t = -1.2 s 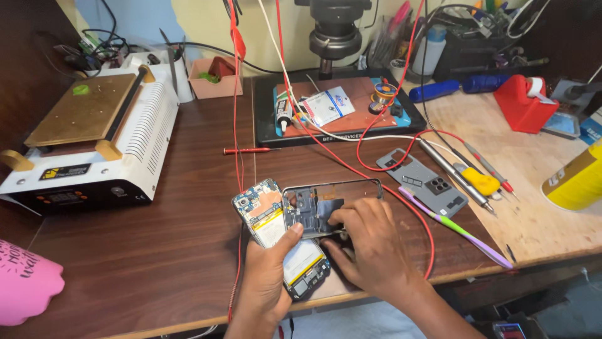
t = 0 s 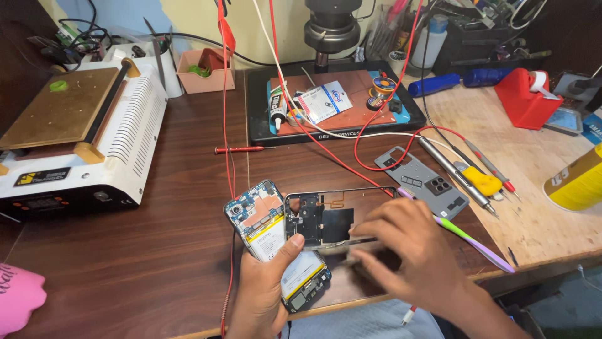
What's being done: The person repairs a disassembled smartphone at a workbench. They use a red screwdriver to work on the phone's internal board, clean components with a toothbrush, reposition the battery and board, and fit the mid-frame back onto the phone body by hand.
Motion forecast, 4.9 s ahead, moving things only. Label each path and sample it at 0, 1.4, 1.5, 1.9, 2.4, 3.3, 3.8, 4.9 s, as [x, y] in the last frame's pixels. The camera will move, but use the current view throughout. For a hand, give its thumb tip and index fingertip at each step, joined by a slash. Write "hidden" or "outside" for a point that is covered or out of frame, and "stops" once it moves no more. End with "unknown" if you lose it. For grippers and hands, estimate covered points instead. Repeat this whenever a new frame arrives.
phone mid-frame: [340, 218] [350, 226] [350, 226] [350, 225] [350, 226] [352, 227] stops
left hand: [300, 239]/[292, 209] [305, 247]/[283, 202] [305, 248]/[284, 202] [304, 246]/[285, 203] [304, 247]/[286, 206] [308, 250]/[288, 202] [310, 254]/[292, 209] [312, 254]/[293, 207]
right hand: [358, 254]/[359, 230] [358, 266]/[349, 246] [358, 266]/[349, 246] [352, 261]/[355, 243] [351, 260]/[360, 248] [356, 258]/[361, 250] [360, 263]/[365, 254] [360, 264]/[367, 255]

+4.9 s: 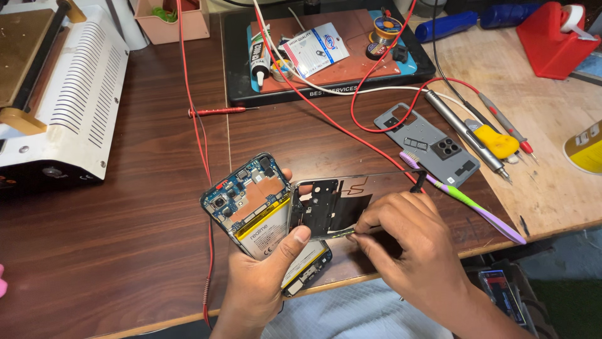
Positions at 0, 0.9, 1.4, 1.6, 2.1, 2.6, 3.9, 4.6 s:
phone mid-frame: [354, 204] [353, 206] [353, 207] [353, 208] [354, 207] [355, 209] [355, 210] [373, 218]
left hand: [306, 232]/[283, 179] [307, 232]/[286, 178] [307, 232]/[286, 180] [307, 234]/[285, 181] [307, 233]/[287, 181] [307, 235]/[287, 181] [306, 233]/[285, 179] [301, 223]/[306, 186]
right hand: [360, 239]/[368, 231] [360, 238]/[366, 231] [361, 241]/[366, 233] [363, 241]/[366, 232] [363, 239]/[368, 232] [362, 240]/[368, 232] [362, 242]/[360, 233] [450, 160]/[386, 203]

